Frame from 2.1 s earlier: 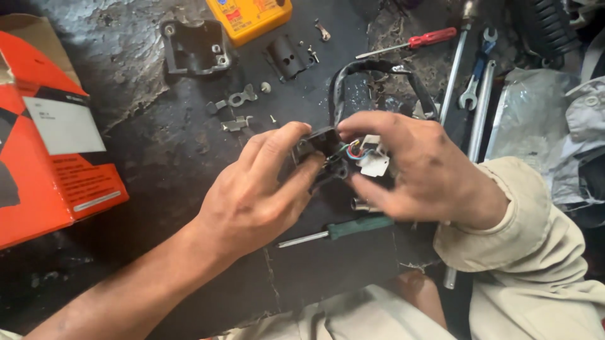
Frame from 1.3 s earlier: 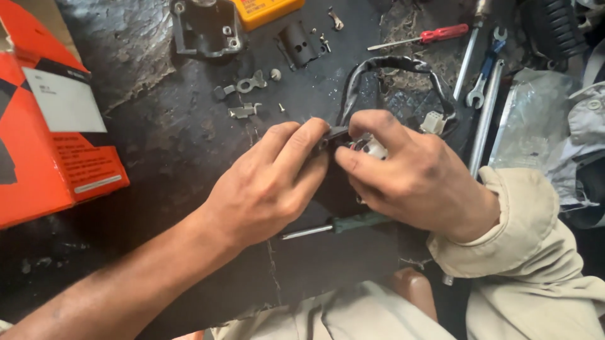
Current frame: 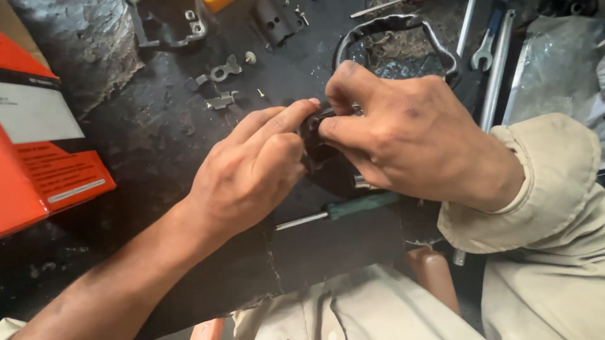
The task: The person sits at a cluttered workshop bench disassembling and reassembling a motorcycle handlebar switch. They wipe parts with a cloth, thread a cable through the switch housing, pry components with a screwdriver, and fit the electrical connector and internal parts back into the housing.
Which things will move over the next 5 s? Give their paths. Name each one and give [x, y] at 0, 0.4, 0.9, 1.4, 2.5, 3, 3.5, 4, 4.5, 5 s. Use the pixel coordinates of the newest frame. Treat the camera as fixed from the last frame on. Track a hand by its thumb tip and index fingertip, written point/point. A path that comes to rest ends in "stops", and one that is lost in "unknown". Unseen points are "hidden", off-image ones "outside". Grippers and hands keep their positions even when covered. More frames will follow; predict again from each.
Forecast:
black switch housing half: [317, 137] [293, 145] [300, 145] [298, 142] [303, 149] [296, 153] [287, 136] [282, 129] [286, 101] [297, 106]
black wiring harness with white connectors: [388, 24] [386, 33] [415, 20] [405, 19] [356, 27] [337, 11] [329, 10] [278, 12] [326, 8] outside
left hand: [299, 158]/[289, 150] [319, 155]/[278, 154] [300, 162]/[273, 158] [295, 158]/[268, 154] [292, 173]/[246, 151] [281, 173]/[234, 157] [275, 155]/[230, 145] [279, 152]/[227, 136] [265, 128]/[242, 118] [283, 119]/[255, 124]
right hand: [344, 143]/[337, 132] [336, 144]/[346, 134] [346, 150]/[357, 141] [353, 146]/[360, 136] [415, 22]/[406, 14] [394, 51]/[385, 34] [382, 83]/[365, 69] [355, 107]/[342, 102] [336, 124]/[319, 101] [345, 128]/[317, 103]

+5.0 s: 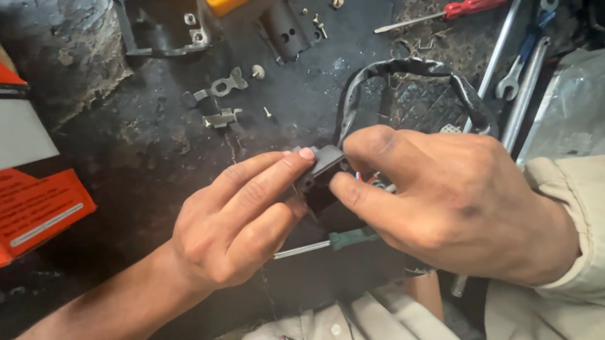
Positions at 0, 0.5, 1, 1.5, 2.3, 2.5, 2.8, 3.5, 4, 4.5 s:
black switch housing half: [321, 179] [320, 174] [321, 171] [328, 169] [325, 186] [323, 189] [322, 192] [323, 188] [323, 197] [321, 190]
black wiring harness with white connectors: [397, 66] [398, 76] [369, 86] [420, 93] [436, 91] [428, 91] [426, 85] [439, 100] [427, 85] [430, 97]
left hand: [303, 191]/[274, 202] [299, 200]/[300, 175] [282, 201]/[295, 173] [301, 198]/[305, 183] [311, 205]/[299, 205] [310, 206]/[302, 205] [305, 208]/[301, 209] [303, 208]/[292, 218] [300, 214]/[290, 217] [291, 210]/[281, 213]
right hand: [372, 206]/[345, 180] [349, 205]/[340, 176] [350, 195]/[339, 175] [346, 189]/[330, 171] [342, 205]/[339, 188] [346, 203]/[338, 182] [349, 203]/[342, 181] [333, 205]/[328, 186] [337, 208]/[328, 196] [333, 214]/[329, 201]

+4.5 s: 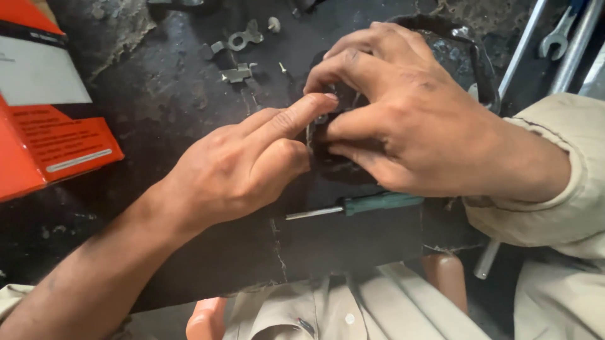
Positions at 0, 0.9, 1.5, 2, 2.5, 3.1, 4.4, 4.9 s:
black switch housing half: [323, 134] [322, 142] [322, 140] [323, 146] [324, 147] [324, 145] [326, 133] [319, 134]
black wiring harness with white connectors: [430, 24] [427, 26] [422, 28] [427, 24] [434, 32] [432, 27] [448, 41] [411, 24]
left hand: [296, 158]/[284, 156] [300, 163]/[289, 159] [308, 160]/[284, 158] [314, 160]/[283, 164] [319, 161]/[286, 162] [311, 152]/[288, 163] [325, 166]/[290, 153] [308, 157]/[312, 110]
right hand: [334, 157]/[330, 144] [346, 157]/[342, 151] [348, 163]/[340, 152] [358, 162]/[338, 149] [339, 162]/[333, 147] [335, 154]/[337, 131] [358, 148]/[348, 136] [341, 168]/[322, 136]

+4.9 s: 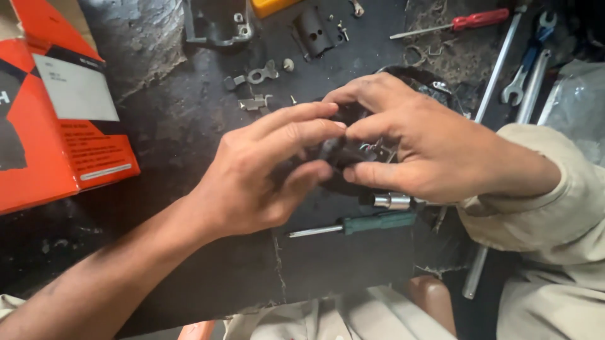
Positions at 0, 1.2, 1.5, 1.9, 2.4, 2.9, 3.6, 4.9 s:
black switch housing half: [336, 151] [340, 153] [345, 155] [345, 148] [345, 145] [337, 146] [337, 146] [347, 155]
black wiring harness with white connectors: [411, 74] [402, 75] [393, 71] [392, 69] [388, 73] [379, 76] [374, 79] [389, 76]
left hand: [325, 169]/[335, 129] [333, 186]/[322, 136] [332, 191]/[331, 151] [319, 187]/[340, 160] [316, 190]/[350, 152] [321, 191]/[346, 146] [325, 197]/[342, 148] [325, 183]/[343, 142]
right hand: [351, 181]/[335, 155] [372, 173]/[340, 149] [378, 167]/[346, 150] [382, 160]/[355, 152] [398, 167]/[353, 161] [371, 174]/[342, 162] [370, 175]/[351, 166] [355, 182]/[325, 160]

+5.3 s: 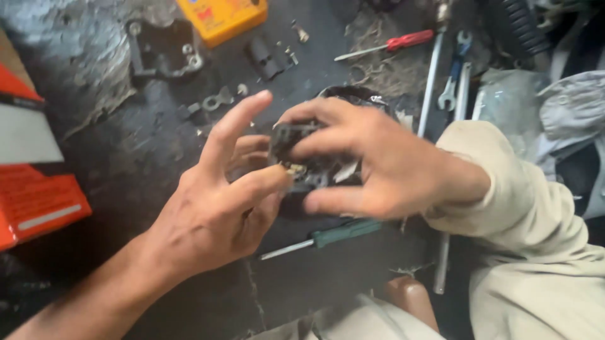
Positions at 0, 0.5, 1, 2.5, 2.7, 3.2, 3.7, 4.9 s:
black switch housing half: [299, 161] [304, 176] [296, 165] [307, 179] [305, 180] [313, 194] [308, 192] [313, 179]
black wiring harness with white connectors: [352, 93] [351, 76] [351, 76] [347, 88] [347, 88] [345, 95] [353, 88] [337, 111]
red-handled flat screwdriver: [389, 46] [391, 45] [352, 199] [366, 189] [362, 190] [435, 232] [418, 158] [367, 156]
left hand: [281, 192]/[291, 178] [281, 204]/[286, 174] [281, 196]/[286, 173] [285, 208]/[293, 172] [280, 205]/[289, 173] [278, 221]/[296, 180] [274, 214]/[294, 176] [284, 207]/[300, 174]
right hand: [318, 209]/[297, 167] [406, 50]/[408, 37] [407, 231]/[369, 190] [336, 188]/[337, 158] [335, 194]/[333, 165] [367, 213]/[370, 197] [383, 163]/[379, 119] [353, 180]/[349, 142]

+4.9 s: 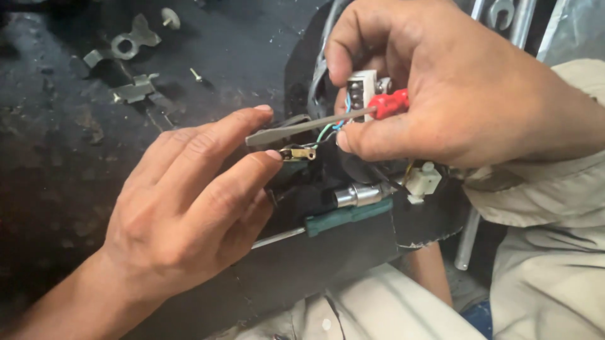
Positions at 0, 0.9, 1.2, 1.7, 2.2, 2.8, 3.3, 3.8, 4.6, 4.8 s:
black wiring harness with white connectors: [326, 42] [344, 3] [350, 7] [353, 4] outside outside outside outside outside outside
red-handled flat screwdriver: [367, 110] [369, 165] [360, 164] [358, 166] [354, 192] [310, 226] [289, 232] [325, 210] [380, 178] [365, 166]
left hand: [256, 188]/[267, 149] [262, 200]/[261, 168] [262, 184]/[263, 172] [264, 190]/[262, 172] [266, 176]/[252, 148] [262, 199]/[264, 168] [256, 184]/[265, 149] [254, 183]/[258, 151] [249, 188]/[250, 149] [246, 195]/[253, 145]
right hand: [347, 147]/[340, 92] [345, 165]/[346, 115] [342, 165]/[346, 117] [335, 162]/[341, 118] [339, 168]/[339, 127] [346, 188]/[331, 166] [332, 197]/[319, 173] [347, 178]/[309, 149] [376, 163]/[340, 116] [363, 145]/[324, 106]

